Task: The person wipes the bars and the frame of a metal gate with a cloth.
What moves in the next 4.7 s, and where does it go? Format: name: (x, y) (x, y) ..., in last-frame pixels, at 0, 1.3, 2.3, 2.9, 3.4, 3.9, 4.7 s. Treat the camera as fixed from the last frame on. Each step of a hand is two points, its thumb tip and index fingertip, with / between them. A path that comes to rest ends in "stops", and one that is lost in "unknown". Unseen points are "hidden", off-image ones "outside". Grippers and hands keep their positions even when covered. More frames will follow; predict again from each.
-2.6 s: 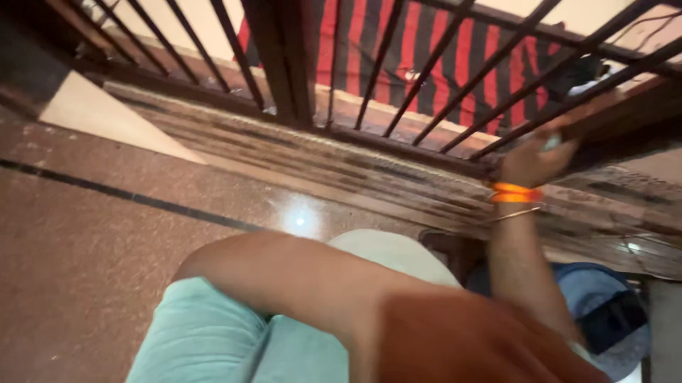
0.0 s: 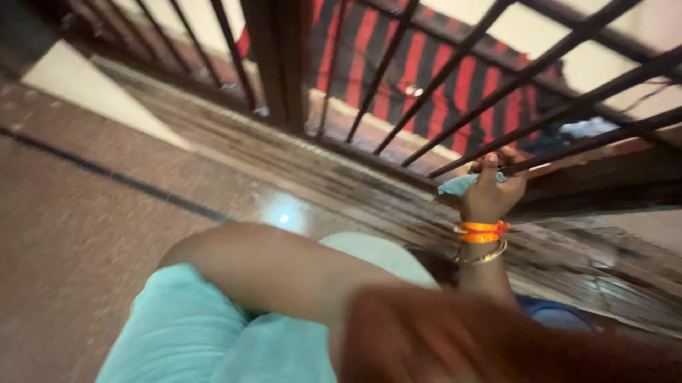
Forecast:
light blue cloth: (465, 184) (445, 187) (514, 165) (480, 181) (445, 190) (515, 161) (497, 167)
left hand: outside (340, 55)/(330, 33) (335, 78)/(334, 89) (334, 90)/(329, 96) (330, 104)/(327, 107) (359, 19)/(349, 40) (354, 25)/(350, 36)
right hand: (492, 154)/(501, 150) (468, 161)/(469, 166) (553, 122)/(561, 123) (514, 143)/(510, 148) (473, 160)/(475, 158) (580, 122)/(566, 124) (544, 130)/(546, 134)

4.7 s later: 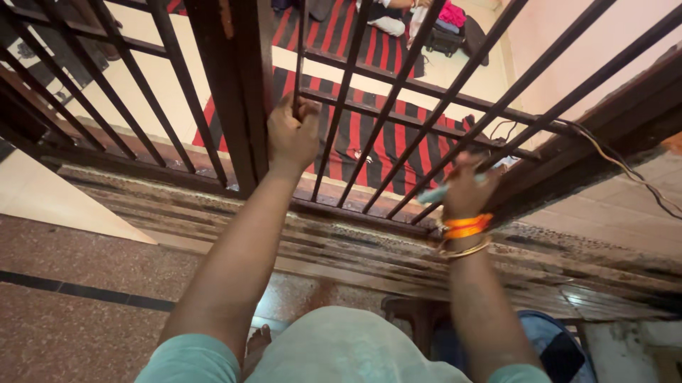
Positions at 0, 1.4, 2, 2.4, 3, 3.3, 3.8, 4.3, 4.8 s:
light blue cloth: (439, 191) (434, 196) (452, 187) (401, 228) (420, 213) (434, 208) (405, 226) (430, 200) (447, 187)
right hand: (462, 158)/(465, 161) (460, 161)/(467, 162) (470, 146)/(473, 151) (408, 201)/(414, 207) (433, 180)/(442, 182) (445, 175)/(448, 181) (415, 191)/(415, 194) (448, 162)/(450, 165) (465, 151)/(466, 151)

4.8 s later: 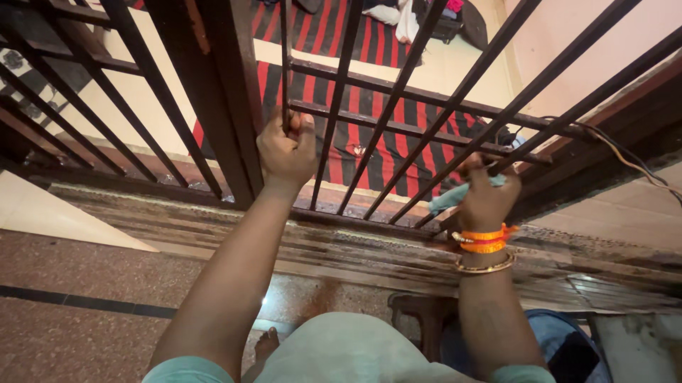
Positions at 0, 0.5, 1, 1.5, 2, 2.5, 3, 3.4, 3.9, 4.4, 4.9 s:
light blue cloth: (454, 196) (429, 214) (405, 231) (464, 192) (418, 226) (415, 222) (464, 190) (412, 243) (424, 190) (428, 176) (417, 196)
right hand: (471, 157)/(473, 157) (441, 180)/(446, 179) (415, 203)/(416, 199) (486, 149)/(490, 139) (423, 197)/(426, 191) (427, 189)/(430, 188) (475, 161)/(500, 149) (418, 226)/(434, 217) (443, 175)/(457, 168) (431, 157)/(443, 152) (431, 154)/(432, 163)

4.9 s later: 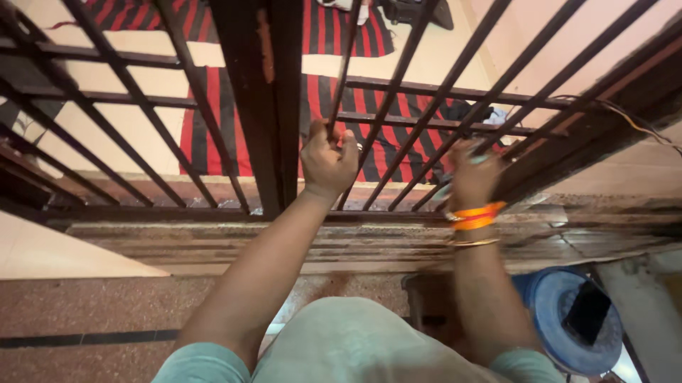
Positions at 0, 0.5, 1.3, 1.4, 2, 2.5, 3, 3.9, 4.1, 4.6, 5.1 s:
light blue cloth: (452, 183) (409, 219) (427, 203) (452, 183) (415, 217) (430, 200) (449, 184) (458, 169) (425, 196) (435, 191) (406, 202)
right hand: (461, 143)/(461, 151) (415, 187)/(418, 193) (437, 167)/(443, 171) (460, 147)/(466, 150) (421, 182)/(421, 191) (445, 157)/(447, 166) (460, 147)/(464, 151) (478, 145)/(493, 129) (446, 172)/(444, 167) (456, 183)/(449, 168) (415, 207)/(427, 195)

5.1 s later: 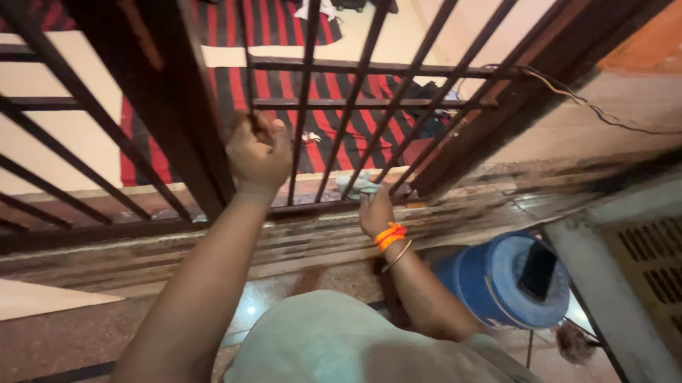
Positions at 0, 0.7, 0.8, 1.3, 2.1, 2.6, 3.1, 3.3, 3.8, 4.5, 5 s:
light blue cloth: (358, 187) (363, 190) (361, 187) (379, 162) (366, 180) (410, 113) (382, 153) (405, 115) (383, 151) (377, 162) (360, 193)
left hand: (280, 119)/(269, 124) (278, 121)/(265, 123) (277, 122)/(263, 125) (279, 124)/(263, 126) (274, 124)/(263, 128) (277, 126)/(264, 130) (271, 129)/(259, 129) (269, 126)/(255, 121) stops
right hand: (368, 191)/(378, 178) (362, 192)/(373, 182) (363, 195)/(371, 181) (382, 167)/(393, 158) (365, 184)/(371, 179) (417, 120)/(420, 113) (380, 153)/(389, 151) (410, 127)/(423, 119) (379, 150)/(392, 140) (381, 161)/(381, 172) (358, 185)/(358, 185)

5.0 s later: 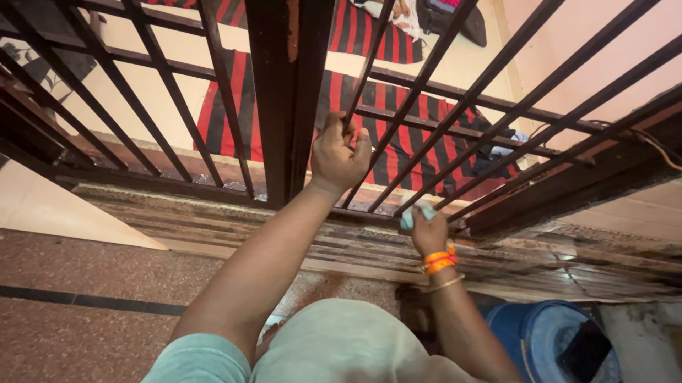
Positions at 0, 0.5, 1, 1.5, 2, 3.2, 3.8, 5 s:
light blue cloth: (417, 215) (477, 167) (464, 181) (430, 201) (449, 174) (469, 185) (442, 201) (431, 203)
right hand: (417, 206)/(416, 206) (476, 172)/(487, 175) (469, 177)/(485, 165) (424, 203)/(425, 199) (461, 171)/(463, 169) (477, 160)/(483, 163) (441, 181)/(450, 183) (439, 182)/(440, 191)

